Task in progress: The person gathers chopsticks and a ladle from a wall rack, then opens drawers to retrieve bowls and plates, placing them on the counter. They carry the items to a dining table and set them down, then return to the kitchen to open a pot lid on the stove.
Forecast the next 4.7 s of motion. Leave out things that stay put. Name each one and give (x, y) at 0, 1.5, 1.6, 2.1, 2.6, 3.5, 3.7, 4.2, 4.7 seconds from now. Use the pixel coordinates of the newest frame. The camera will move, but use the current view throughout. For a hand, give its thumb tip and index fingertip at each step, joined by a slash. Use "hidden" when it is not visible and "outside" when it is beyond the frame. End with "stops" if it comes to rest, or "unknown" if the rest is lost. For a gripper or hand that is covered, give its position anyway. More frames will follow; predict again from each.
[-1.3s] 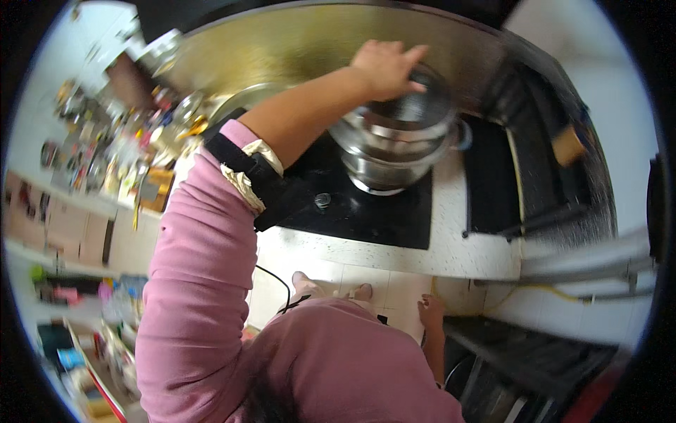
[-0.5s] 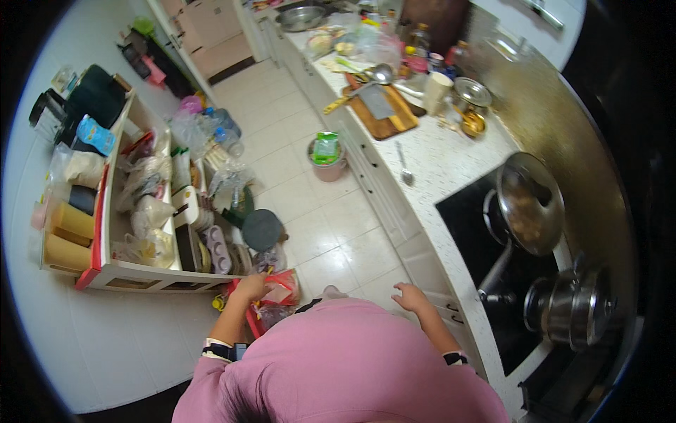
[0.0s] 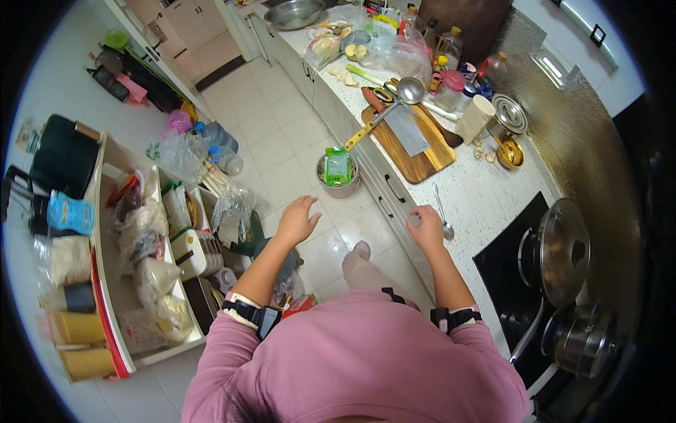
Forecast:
steel ladle with yellow handle: (384, 112) (393, 105) (393, 103) (325, 105) (297, 119) (256, 122) (236, 93) (237, 10) outside
small steel spoon: (443, 215) (443, 215) (443, 215) (438, 204) (447, 196) (445, 179) (445, 179) (445, 179) hidden
left hand: (319, 216)/(314, 200) (367, 145)/(361, 141) (368, 141)/(363, 140) (300, 152)/(296, 155) (285, 173)/(281, 177) (253, 176)/(248, 182) (232, 141)/(231, 143) (231, 37)/(230, 30) (206, 55)/(209, 55)
right hand: (409, 222)/(413, 215) (405, 175)/(412, 169) (404, 178)/(410, 172) (439, 209)/(444, 205) (447, 205)/(450, 202) (341, 165)/(339, 160) (276, 135)/(273, 131) (231, 34)/(231, 37) (259, 7)/(262, 8)

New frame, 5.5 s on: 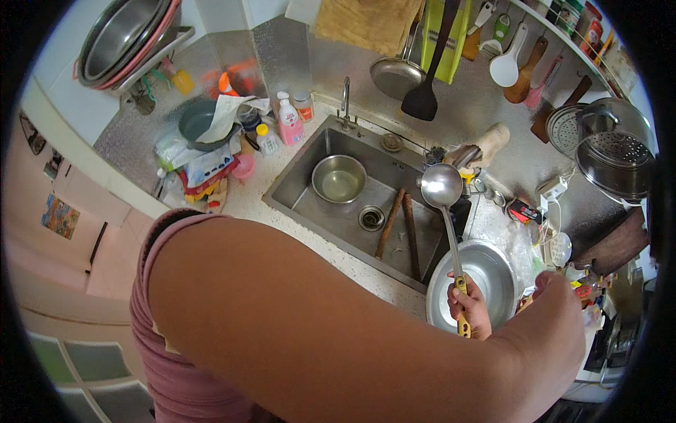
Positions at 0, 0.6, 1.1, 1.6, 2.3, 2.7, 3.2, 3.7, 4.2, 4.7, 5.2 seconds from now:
steel ladle with yellow handle: (452, 241) (400, 216) (392, 192) (391, 172) (403, 162) (400, 151) (381, 96) (398, 94) (409, 105) (417, 109) (422, 113)
bunch of light bamboo chopsticks: hidden outside outside outside outside outside (375, 34) (393, 41) (408, 53) (418, 65) (424, 67)
left hand: (509, 374)/(521, 360) outside outside outside outside unknown
right hand: (453, 289)/(450, 275) (393, 260)/(396, 252) (404, 232)/(401, 221) (408, 181)/(401, 177) (412, 135)/(413, 129) (407, 117)/(406, 114) (381, 54)/(381, 61) (404, 58)/(400, 70) (414, 78)/(409, 85) (422, 86)/(416, 93) (424, 89)/(422, 96)

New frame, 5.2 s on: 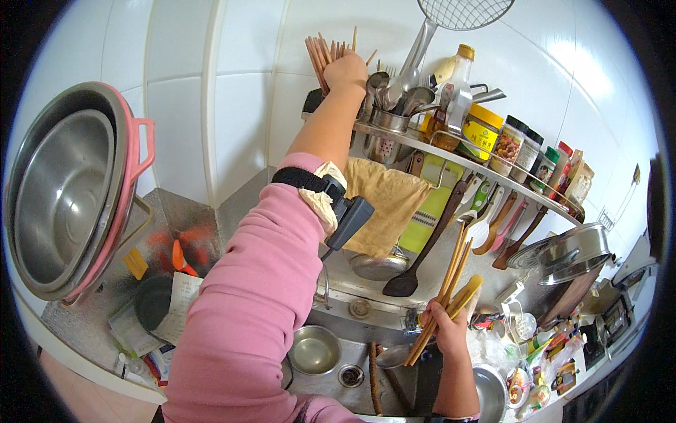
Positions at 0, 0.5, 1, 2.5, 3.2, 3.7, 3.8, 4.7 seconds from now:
steel ladle with yellow handle: (433, 328) (433, 329) (421, 332) (429, 334) (429, 335) (427, 336) (428, 335) (421, 335)
bunch of light bamboo chopsticks: (444, 297) (444, 299) (437, 296) (436, 308) (434, 307) (433, 308) (435, 307) (428, 307)
left hand: (351, 60)/(342, 54) (353, 64)/(349, 65) (320, 40)/(320, 44) (342, 74)/(319, 68) (332, 76)/(326, 72) (348, 75)/(336, 70) (344, 70)/(333, 64) (307, 60)/(300, 60)
right hand: (433, 304)/(429, 309) (433, 307)/(429, 312) (425, 304)/(418, 311) (428, 312)/(429, 305) (425, 317)/(427, 310) (424, 317)/(426, 309) (425, 317)/(428, 310) (419, 316)/(421, 308)

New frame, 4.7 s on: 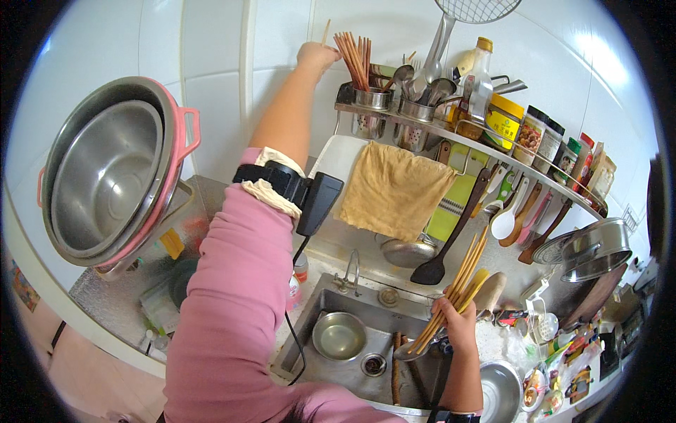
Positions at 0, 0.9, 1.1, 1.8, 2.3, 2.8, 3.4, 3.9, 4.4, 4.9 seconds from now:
steel ladle with yellow handle: (444, 319) (450, 323) (445, 321) (440, 325) (437, 336) (458, 322) (454, 327) (454, 326) (447, 331) (461, 343)
bunch of light bamboo chopsticks: (452, 292) (457, 296) (453, 293) (445, 292) (440, 301) (471, 297) (467, 303) (466, 303) (460, 306) (476, 321)
reddish-brown chopsticks: (356, 60) (356, 60) (356, 60) (356, 60) (356, 60) (356, 60) (356, 55) (343, 43) (318, 77) (451, 307)
left hand: (337, 55)/(330, 55) outside outside (456, 246)/(461, 257) (472, 264)/(476, 270) (397, 100)/(390, 99) (373, 68)/(357, 71) (327, 1)/(318, 9) (329, 27)/(327, 34) (422, 233)/(419, 255)
right hand: (443, 299)/(445, 293) (448, 302)/(449, 298) (442, 300)/(445, 294) (440, 291)/(439, 290) (442, 294)/(441, 296) (465, 295)/(471, 284) (456, 306)/(462, 297) (457, 305)/(462, 296) (450, 307)/(456, 298) (467, 319)/(472, 307)

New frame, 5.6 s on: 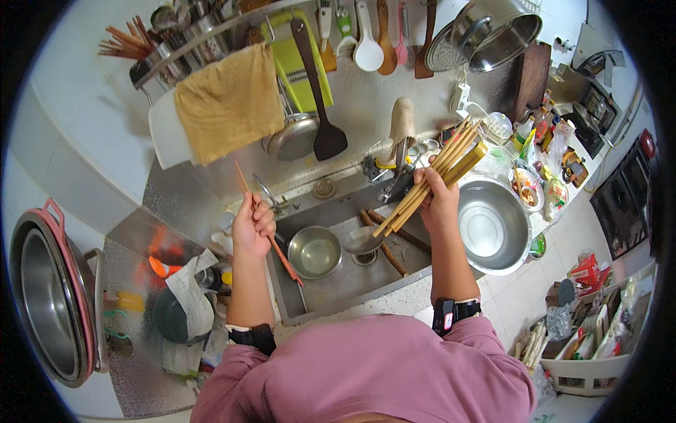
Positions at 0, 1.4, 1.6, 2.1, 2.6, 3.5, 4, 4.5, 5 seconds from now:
steel ladle with yellow handle: (414, 203) (398, 204) (394, 201) (389, 206) (399, 203) (401, 208) (359, 240) (312, 298) (346, 340)
bunch of light bamboo chopsticks: (428, 180) (402, 174) (398, 173) (404, 161) (417, 158) (416, 168) (334, 203) (283, 273) (244, 357)
reddish-brown chopsticks: (267, 227) (353, 207) (358, 202) (351, 185) (129, 81) (80, 55) (283, 229) (288, 308) (247, 376)
left hand: (245, 193)/(255, 201) (367, 238)/(351, 224) (372, 233)/(354, 221) (369, 221)/(355, 211) (134, 38)/(129, 46) unknown
right hand: (427, 169)/(428, 161) (398, 167)/(399, 155) (395, 168)/(395, 154) (392, 172)/(395, 156) (408, 171)/(412, 157) (404, 176)/(406, 162) (330, 227)/(319, 214) (317, 305)/(303, 287) (328, 346)/(321, 329)

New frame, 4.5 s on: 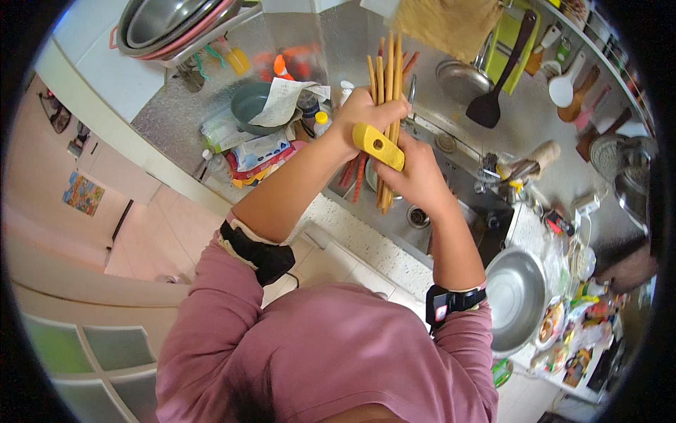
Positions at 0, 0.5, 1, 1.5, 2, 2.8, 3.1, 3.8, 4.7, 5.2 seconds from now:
steel ladle with yellow handle: (382, 159) (373, 203) (403, 335) (425, 410) outside outside outside hidden hidden hidden
bunch of light bamboo chopsticks: (388, 118) (290, 141) (286, 194) (289, 186) (427, 365) (522, 404) (531, 404) (548, 400) (535, 412) (537, 396)
reddish-brown chopsticks: (370, 132) (287, 146) (283, 194) (286, 187) (424, 367) (522, 403) (530, 403) (548, 400) (534, 413) (535, 397)
left hand: (406, 106)/(403, 110) (311, 132)/(307, 133) (299, 194)/(294, 197) (302, 181)/(298, 182) (429, 376)/(423, 372) (519, 413)/(518, 407) (529, 411)/(527, 407) (545, 405)/(545, 402) (536, 415)/(534, 412) (539, 398)/(538, 395)
right hand: (380, 166)/(386, 146) (354, 195)/(369, 174) (465, 342)/(461, 335) (464, 414)/(464, 410) outside outside unknown

